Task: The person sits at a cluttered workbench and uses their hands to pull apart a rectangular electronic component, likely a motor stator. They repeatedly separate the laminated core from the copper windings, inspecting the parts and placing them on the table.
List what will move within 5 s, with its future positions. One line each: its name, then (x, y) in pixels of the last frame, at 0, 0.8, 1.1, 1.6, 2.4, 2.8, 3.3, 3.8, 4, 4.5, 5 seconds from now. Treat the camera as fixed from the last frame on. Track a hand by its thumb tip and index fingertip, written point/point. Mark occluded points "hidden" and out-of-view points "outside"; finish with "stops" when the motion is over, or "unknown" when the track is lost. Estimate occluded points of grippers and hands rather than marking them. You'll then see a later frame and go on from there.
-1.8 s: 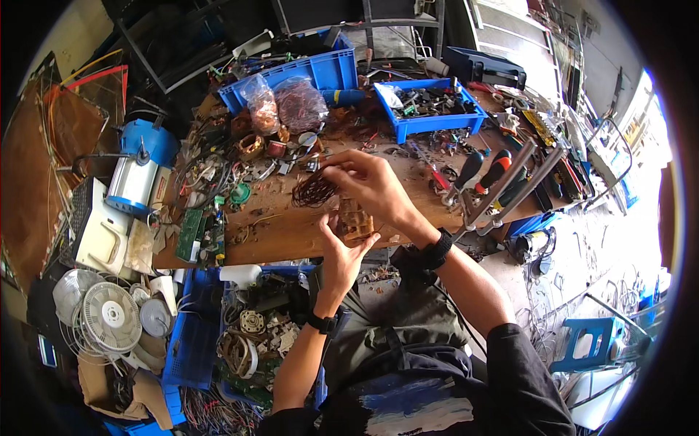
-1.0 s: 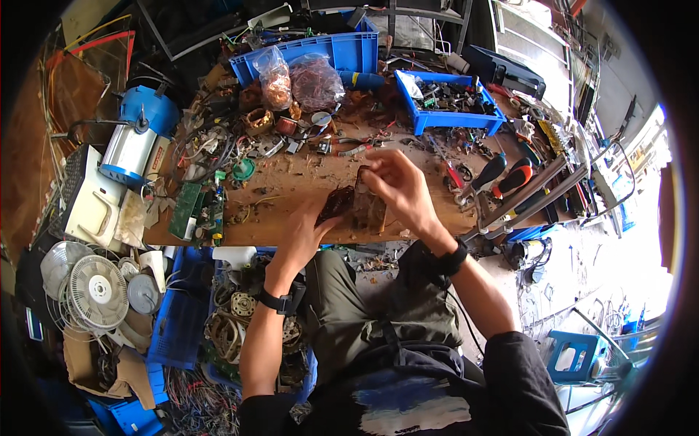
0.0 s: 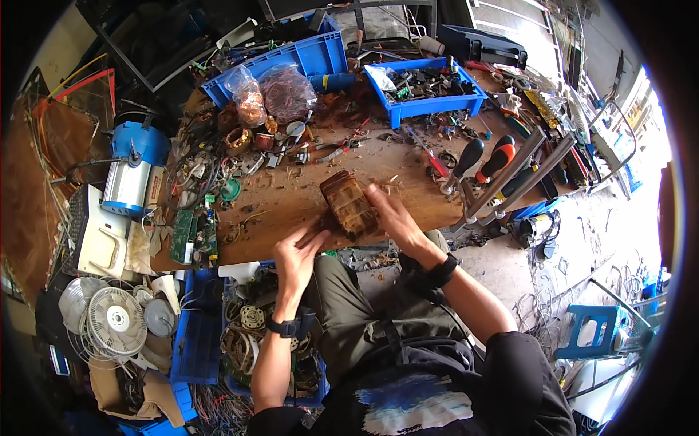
brown taped ring-shaped core: (348, 205) (348, 221) (348, 221) (348, 221) (349, 207) (347, 207) (346, 221) (346, 221) (346, 221) (346, 221) (348, 209)
bundle of copper wire: (327, 223) (328, 177) (311, 211) (307, 222) (326, 227) (371, 199) (377, 141) (302, 197) (305, 208) (312, 199) (304, 224)
left hand: (325, 234)/(321, 218) (315, 221)/(282, 199) (316, 228)/(292, 200) (316, 236)/(299, 214) (328, 239)/(314, 219) (332, 225)/(337, 225) (334, 224)/(324, 207) (323, 214)/(281, 184) (311, 221)/(292, 198) (321, 224)/(284, 189) (314, 228)/(301, 215)
right hand: (367, 194)/(362, 194) (325, 180)/(326, 155) (303, 213)/(313, 191) (315, 212)/(310, 179) (369, 194)/(360, 198) (365, 192)/(358, 192) (366, 140)/(374, 123) (298, 191)/(297, 170) (305, 212)/(304, 179) (312, 206)/(309, 185) (347, 203)/(358, 175)

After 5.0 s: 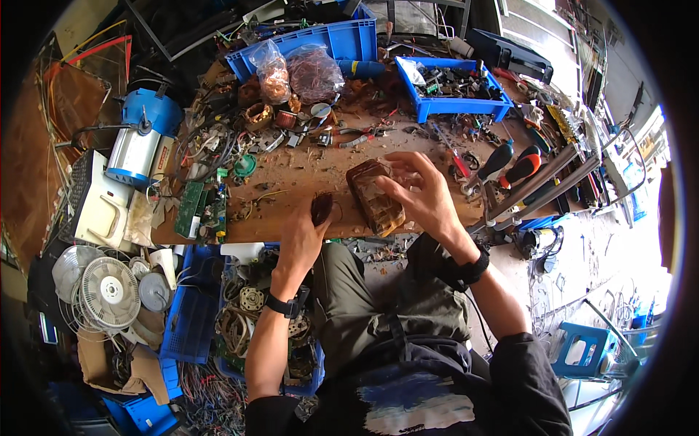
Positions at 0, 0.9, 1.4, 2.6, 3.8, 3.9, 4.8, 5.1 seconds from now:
brown taped ring-shaped core: (376, 197) (372, 192) (372, 195) (381, 193) (364, 222) (364, 222) (369, 193) (371, 194)
bundle of copper wire: (321, 208) (319, 208) (335, 212) (359, 205) (327, 184) (326, 186) (306, 221) (322, 232)
left hand: (331, 214)/(319, 199) (344, 219)/(315, 195) (336, 224)/(325, 206) (356, 193)/(363, 189) (357, 207)/(305, 169) (352, 205)/(304, 166) (321, 226)/(327, 228) (347, 238)/(344, 235)
right hand: (373, 191)/(385, 164) (361, 206)/(380, 166) (390, 178)/(379, 172) (400, 182)/(393, 179) (325, 196)/(318, 159) (324, 204)/(317, 166) (370, 214)/(378, 158) (372, 211)/(380, 158)

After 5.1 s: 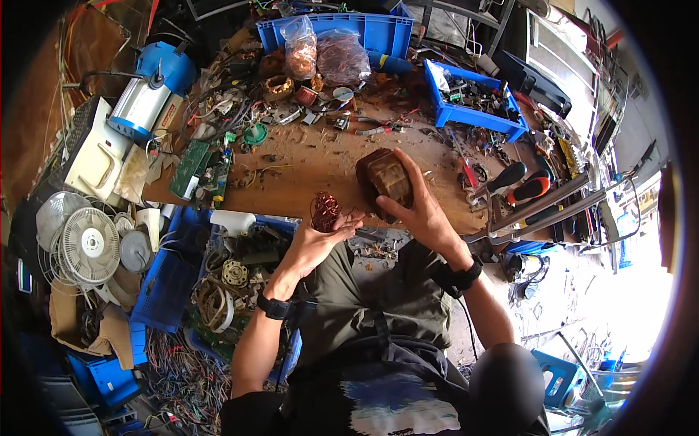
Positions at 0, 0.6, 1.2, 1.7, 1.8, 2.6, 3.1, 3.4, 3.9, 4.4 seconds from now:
bundle of copper wire: (325, 213) (335, 232) (308, 211) (330, 224) (345, 232) (349, 221) (364, 203) (357, 205) (368, 200) (450, 126)
left hand: (351, 224)/(347, 220) (352, 245)/(349, 254) (324, 206)/(330, 219) (350, 224)/(359, 228) (356, 228)/(365, 231) (363, 230)/(348, 244) (383, 218)/(372, 179) (370, 216)/(363, 191) (372, 204)/(373, 191) (374, 192)/(368, 170)
right hand: (381, 201)/(399, 150) (384, 200)/(401, 147) (368, 256)/(376, 216) (365, 224)/(370, 226) (362, 223)/(367, 224) (393, 190)/(397, 176) (406, 173)/(393, 169) (407, 178)/(395, 171) (420, 166)/(411, 164) (441, 124)/(445, 110)

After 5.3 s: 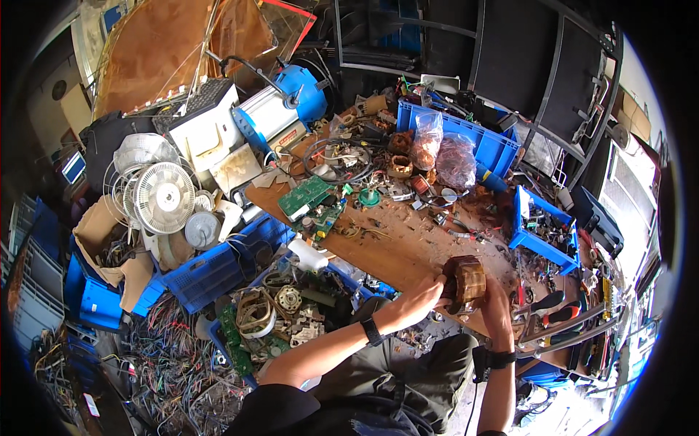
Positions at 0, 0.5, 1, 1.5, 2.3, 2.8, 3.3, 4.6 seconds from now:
brown taped ring-shaped core: (465, 283) (461, 286) (458, 284) (461, 285) (464, 282) (460, 276) (458, 285) (453, 291)
bundle of copper wire: (447, 289) (434, 288) (469, 268) (507, 242) (433, 279) (433, 292) (440, 288) (454, 270)
left hand: (443, 300)/(437, 285) (441, 298)/(443, 281) (433, 293)/(436, 285) (449, 289)/(444, 267) (422, 293)/(417, 286) (434, 306)/(428, 279) (445, 296)/(450, 284) (444, 285)/(445, 257)
right hand: (489, 276)/(476, 273) (480, 282)/(469, 277) (476, 281)/(469, 274) (498, 239)/(509, 231) (452, 296)/(489, 260) (449, 283)/(480, 257) (484, 283)/(474, 273) (451, 259)/(461, 259)

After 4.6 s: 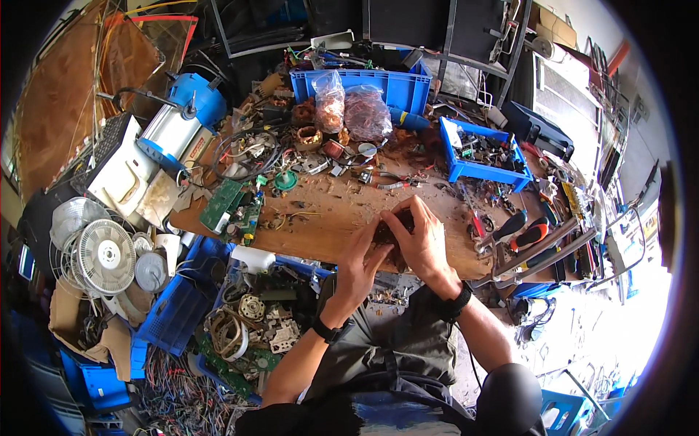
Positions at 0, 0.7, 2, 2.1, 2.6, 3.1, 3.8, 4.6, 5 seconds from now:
brown taped ring-shaped core: (400, 249) (408, 236) (411, 232) (411, 233) (407, 255) (413, 239) (424, 232) (419, 232) (416, 237)
bundle of copper wire: (392, 227) (379, 247) (440, 229) (443, 214) (392, 226) (371, 239) (376, 243) (437, 231) (449, 230)
left hand: (387, 246)/(377, 217) (367, 263)/(367, 252) (426, 246)/(399, 223) (423, 247)/(397, 221) (402, 240)/(377, 199) (366, 251)/(374, 226) (370, 252)/(366, 229) (400, 230)/(407, 228) (402, 240)/(408, 239)
right hand: (384, 217)/(396, 214) (399, 240)/(422, 221) (446, 205)/(445, 205) (442, 195)/(446, 191) (388, 214)/(392, 205) (409, 242)/(429, 221) (408, 234)/(414, 234) (433, 222)/(430, 217) (441, 221)/(448, 219)

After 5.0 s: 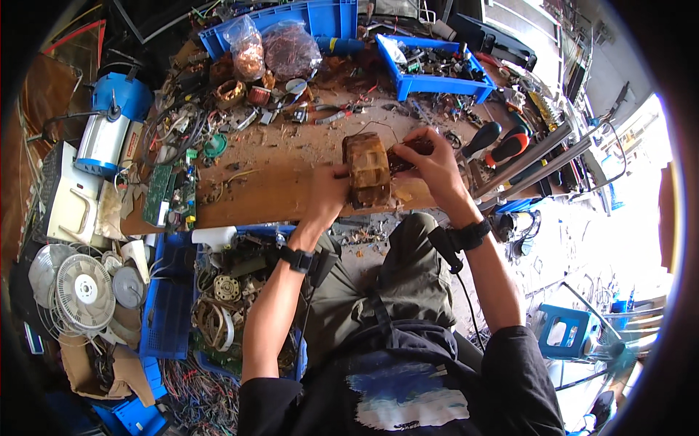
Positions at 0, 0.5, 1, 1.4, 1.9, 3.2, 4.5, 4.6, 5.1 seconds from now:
brown taped ring-shaped core: (366, 170) (368, 186) (368, 186) (368, 186) hidden (378, 164) (376, 161) (378, 161) (351, 148)
bundle of copper wire: (408, 154) (350, 115) (331, 158) (328, 152) (324, 172) hidden hidden hidden (390, 108)
left hand: (358, 176)/(364, 173) (314, 163)/(310, 147) (330, 181)/(320, 162) (323, 159)/(327, 145) (306, 137)/(327, 152) (343, 190)/(339, 174) (396, 198)/(345, 137) (396, 197)/(347, 135) (347, 194)/(342, 132)
right hand: (397, 145)/(404, 141) (341, 110)/(350, 96) (326, 140)/(331, 131) (330, 126)/(338, 119) (321, 147)/(321, 134) (384, 161)/(369, 156) (393, 141)/(393, 139) (395, 140)/(396, 138) (384, 87)/(390, 87)

